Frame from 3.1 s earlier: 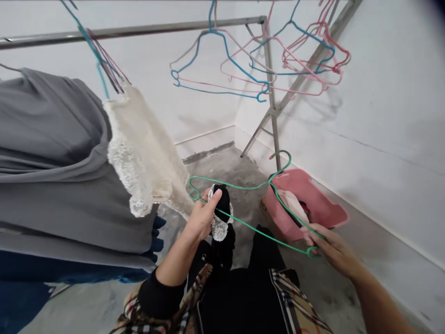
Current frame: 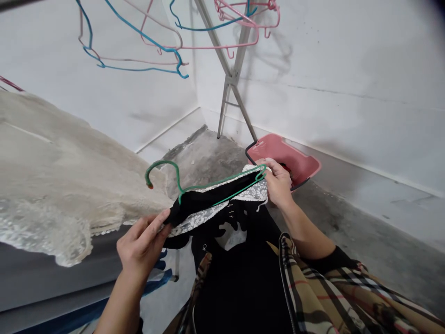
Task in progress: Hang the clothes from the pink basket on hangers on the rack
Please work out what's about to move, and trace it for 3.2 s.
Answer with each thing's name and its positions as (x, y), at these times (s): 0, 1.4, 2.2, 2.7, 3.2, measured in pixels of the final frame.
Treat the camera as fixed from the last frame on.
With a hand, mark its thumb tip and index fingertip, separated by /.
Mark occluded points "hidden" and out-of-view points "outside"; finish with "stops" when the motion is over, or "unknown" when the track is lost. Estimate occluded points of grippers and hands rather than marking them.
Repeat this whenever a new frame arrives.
green wire hanger: (191, 193) (174, 195) (153, 148) outside outside
black top with white lace collar: (219, 215) (225, 213) (214, 201) (131, 138) (114, 157)
left hand: (164, 222)/(170, 211) (127, 201)/(132, 191) (141, 211)/(129, 197) (164, 223)/(160, 211) (178, 215)/(180, 206)
right hand: (261, 170)/(259, 166) (256, 190)/(249, 187) (237, 156)/(235, 153) outside outside/(12, 91)

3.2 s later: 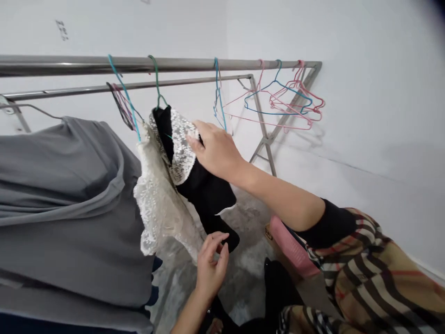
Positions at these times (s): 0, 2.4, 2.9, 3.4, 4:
black top with white lace collar: (195, 176) (177, 164) stops
white short-sleeved top: hidden (310, 213) (290, 215) (269, 217) (295, 266)
left hand: (225, 244)/(230, 235) (269, 212)/(268, 203) unknown
right hand: (186, 135)/(190, 132) (334, 186)/(325, 181) (315, 199)/(310, 193) (261, 286)/(251, 269) (289, 224)/(276, 229)

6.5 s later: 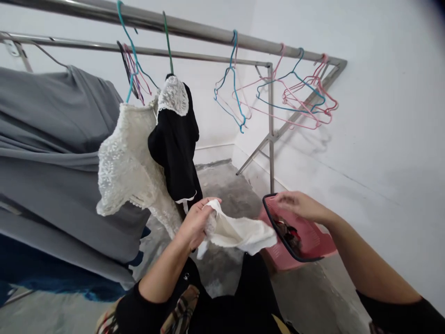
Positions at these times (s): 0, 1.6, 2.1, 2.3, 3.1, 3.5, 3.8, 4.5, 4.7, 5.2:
white short-sleeved top: (235, 232) (194, 245) (212, 223) (218, 218) (259, 225) (248, 219) (240, 225) (252, 218) (250, 221) (273, 231)
blue wire hanger: (230, 93) (236, 82) (270, 220) (283, 225) (275, 204) (276, 189) (272, 189) (247, 191) (251, 198) (258, 191)
left hand: (221, 202)/(221, 202) (202, 211)/(198, 216) (214, 186)/(211, 188) (219, 182)/(215, 185) (260, 201)/(265, 194) (250, 188)/(251, 180) (243, 188)/(244, 178) (219, 197)/(220, 188) (219, 201)/(222, 194) (223, 201)/(222, 188)
right hand: (281, 182)/(278, 181) (242, 93)/(239, 95) (284, 215)/(270, 214) (304, 227)/(290, 222) (288, 198)/(275, 206) (264, 219)/(268, 223) (269, 216)/(266, 215) (301, 209)/(297, 208) (295, 223)/(286, 211) (319, 216)/(313, 221)

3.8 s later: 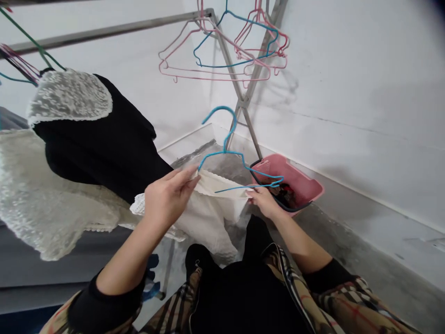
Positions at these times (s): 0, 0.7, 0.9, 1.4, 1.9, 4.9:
white short-sleeved top: (209, 213) (220, 202) (216, 207) (239, 209) (250, 201) (179, 117)
blue wire hanger: (226, 169) (207, 178) (212, 184) (215, 175) (240, 159) (154, 63)
red patterned top with black trim: (285, 195) hidden hidden hidden hidden (278, 167)
left hand: (197, 178)/(198, 167) (185, 193)/(184, 183) (188, 195)/(190, 187) (187, 196)/(186, 182) (155, 183)/(157, 183) (253, 179)/(241, 160)
right hand: (245, 189)/(244, 189) (270, 173)/(268, 173) (262, 191)/(254, 182) (280, 178)/(279, 183) (311, 173)/(307, 172) (274, 132)/(268, 127)

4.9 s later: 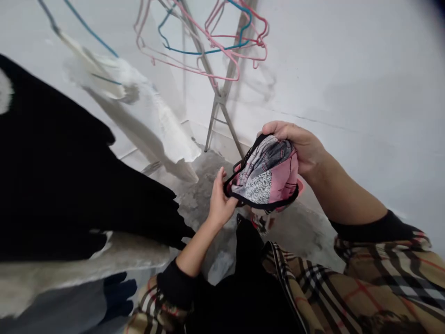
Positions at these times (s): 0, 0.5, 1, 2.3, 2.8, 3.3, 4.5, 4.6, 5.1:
red patterned top with black trim: (264, 174) (229, 271) (195, 254) (223, 261) (200, 209) (200, 207) outside outside outside
left hand: (239, 191)/(224, 169) (220, 262)/(225, 233) (144, 195)/(157, 183) (215, 222)/(212, 205) (70, 167)/(98, 149) (68, 176)/(84, 169) (76, 265)/(91, 248) (75, 269)/(92, 252) (38, 289)/(53, 265)
right hand: (264, 141)/(255, 135) (219, 190)/(201, 186) (216, 203)/(190, 186) (200, 184)/(179, 183) (259, 159)/(244, 151) (252, 142)/(244, 135) (201, 46)/(206, 60) (195, 45)/(201, 53) (176, 23)/(180, 37)

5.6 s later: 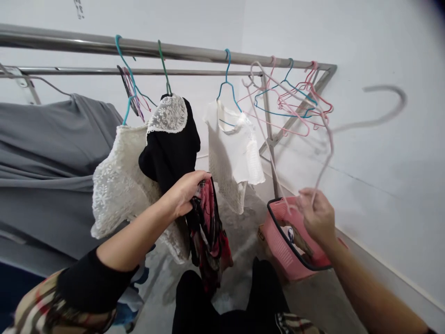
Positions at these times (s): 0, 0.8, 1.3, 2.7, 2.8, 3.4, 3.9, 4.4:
white short-sleeved top: (234, 153) (234, 153) (234, 153) (234, 153) (234, 153) (234, 153) (235, 166) (233, 168)
red patterned top with black trim: (209, 230) (244, 239) (250, 243) (247, 240) (254, 240) (300, 250) (325, 219) (260, 145)
pale pink wire hanger: (270, 133) (286, 224) (296, 208) (252, 200) (257, 211) (293, 200) (325, 129) (263, 68)
left hand: (214, 178)/(210, 181) (256, 205)/(258, 203) (246, 196)/(252, 188) (201, 204)/(210, 195) (203, 209)/(214, 201) (233, 201)/(235, 191) (245, 147)/(252, 147) (231, 141)/(235, 140)

